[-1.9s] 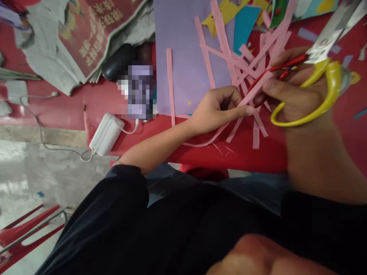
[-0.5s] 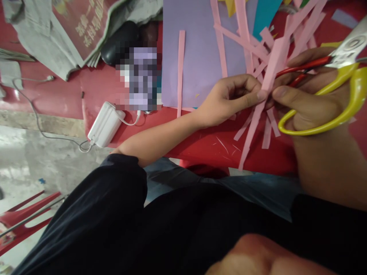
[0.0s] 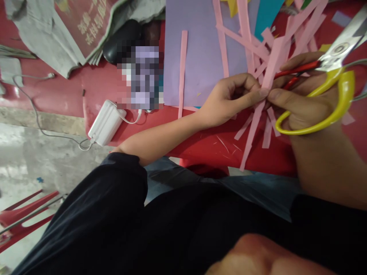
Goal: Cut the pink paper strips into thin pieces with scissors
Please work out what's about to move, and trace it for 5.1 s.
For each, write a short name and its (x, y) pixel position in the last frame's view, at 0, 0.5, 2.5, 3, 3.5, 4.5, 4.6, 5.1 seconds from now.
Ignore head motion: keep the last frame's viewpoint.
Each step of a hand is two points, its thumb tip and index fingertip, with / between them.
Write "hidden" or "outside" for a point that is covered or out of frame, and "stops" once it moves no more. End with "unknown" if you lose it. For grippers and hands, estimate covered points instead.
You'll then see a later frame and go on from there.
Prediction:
scissors with yellow and red handles: (331, 63) (329, 63) (322, 66) (322, 65) (325, 63) (335, 66) (335, 66) (340, 63)
long pink paper strip: (263, 99) (259, 101) (261, 93) (264, 89) (263, 88) (263, 91) (263, 91) (264, 94)
left hand: (274, 89)/(250, 96) (273, 89)/(252, 99) (273, 93)/(254, 97) (245, 75)/(244, 102) (265, 88)/(252, 97) (202, 151)/(206, 134) (202, 148)/(207, 132) (261, 124)/(232, 127)
right hand: (265, 103)/(282, 69) (254, 98)/(275, 81) (253, 94)/(278, 75) (256, 98)/(276, 73) (258, 93)/(279, 71) (266, 90)/(282, 79) (265, 93)/(285, 76) (269, 99)/(284, 73)

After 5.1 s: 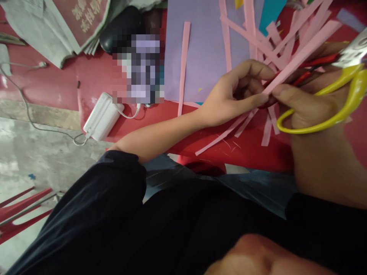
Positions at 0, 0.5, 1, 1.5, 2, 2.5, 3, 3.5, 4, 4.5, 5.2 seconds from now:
scissors with yellow and red handles: (350, 58) outside outside outside outside outside (267, 239) (250, 227) (236, 218) (234, 199) (228, 193)
long pink paper strip: (268, 90) (295, 93) (282, 84) (278, 87) (261, 142) (259, 216) (266, 234) (239, 196) (210, 172) (211, 162) (220, 168)
left hand: (264, 121)/(234, 124) (260, 122)/(229, 123) (144, 114)/(131, 99) (160, 120)/(152, 104) (233, 156)/(229, 136) (256, 226)/(239, 206) (283, 253)/(251, 217) (248, 201)/(225, 188) (205, 156)/(199, 151) (223, 169)/(213, 167) (223, 174)/(214, 176)

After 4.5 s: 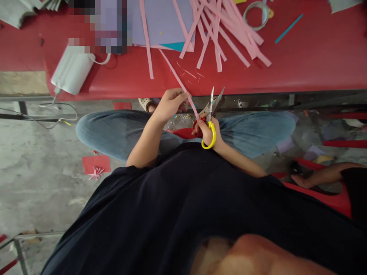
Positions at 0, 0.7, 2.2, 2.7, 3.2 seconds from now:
scissors with yellow and red handles: (209, 118) (204, 120) (201, 122) (202, 122) (205, 119)
long pink paper strip: (182, 86) (190, 91) (192, 89) (191, 88) (189, 89)
left hand: (191, 87)/(187, 100) (194, 97)/(189, 105) (196, 103)/(192, 109) (199, 101)/(192, 109) (195, 99)/(190, 108)
right hand: (196, 117)/(200, 120) (199, 128)/(193, 125) (197, 124)/(193, 132) (194, 125)/(196, 132) (200, 120)/(198, 125)

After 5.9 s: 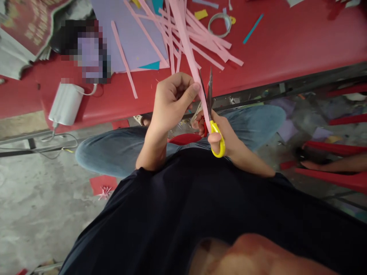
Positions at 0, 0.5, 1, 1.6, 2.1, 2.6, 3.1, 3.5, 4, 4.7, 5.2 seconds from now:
scissors with yellow and red handles: (210, 115) (207, 119) (206, 119) (205, 118) (205, 120) (204, 123) (209, 124) (210, 127) (210, 123) stops
long pink paper strip: (195, 75) (196, 78) (195, 81) (194, 83) (194, 84) (196, 84) (198, 87) (190, 89) (200, 94) stops
left hand: (202, 80)/(194, 94) (200, 85)/(193, 96) (198, 84)/(190, 99) (200, 85)/(191, 100) (196, 85)/(189, 100) (200, 92)/(190, 103) (204, 97)/(194, 104) (194, 92)/(185, 99) (204, 98)/(194, 106) stops
right hand: (214, 137)/(198, 123) (206, 138)/(195, 127) (202, 136)/(195, 129) (205, 135)/(195, 130) (199, 135)/(197, 132) (192, 146)/(194, 132) (203, 145)/(197, 132) (211, 146)/(201, 138) (214, 141)/(199, 133) (209, 133)/(198, 133) (207, 133)/(199, 133)

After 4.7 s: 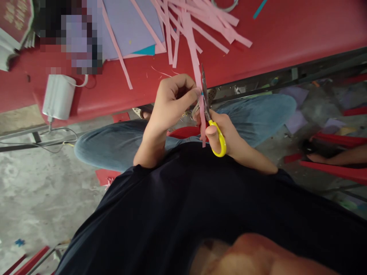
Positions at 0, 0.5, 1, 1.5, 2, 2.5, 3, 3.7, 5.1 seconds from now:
long pink paper strip: (198, 80) (197, 80) (195, 78) (193, 78) (199, 80) (207, 83) (207, 82) (209, 88) (202, 90)
left hand: (204, 87)/(192, 99) (203, 88)/(190, 98) (202, 83)/(190, 98) (195, 76)/(186, 93) (201, 86)/(192, 96) (213, 90)/(200, 102) (211, 88)/(199, 101) (208, 104)/(200, 111) (204, 89)/(193, 99)
right hand: (208, 128)/(197, 127) (205, 127)/(198, 127) (201, 129)/(200, 129) (197, 131)/(199, 130) (189, 137)/(197, 127) (193, 137)/(194, 117) (203, 135)/(196, 121) (205, 131)/(199, 119) (202, 128)/(197, 126)

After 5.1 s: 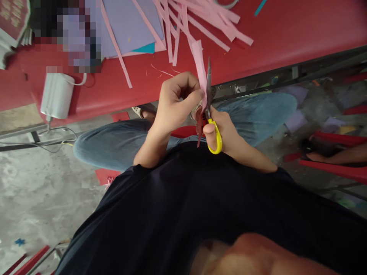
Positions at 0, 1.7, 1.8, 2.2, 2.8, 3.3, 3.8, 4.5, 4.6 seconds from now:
long pink paper strip: (203, 88) (198, 89) (199, 91) (194, 86) (201, 92) (199, 96) (202, 92) stops
left hand: (204, 87)/(194, 98) (198, 82)/(189, 93) (198, 85)/(189, 94) (195, 83)/(187, 93) (203, 87)/(193, 98) (203, 81)/(193, 94) stops
right hand: (203, 127)/(198, 125) (188, 136)/(197, 124) unknown

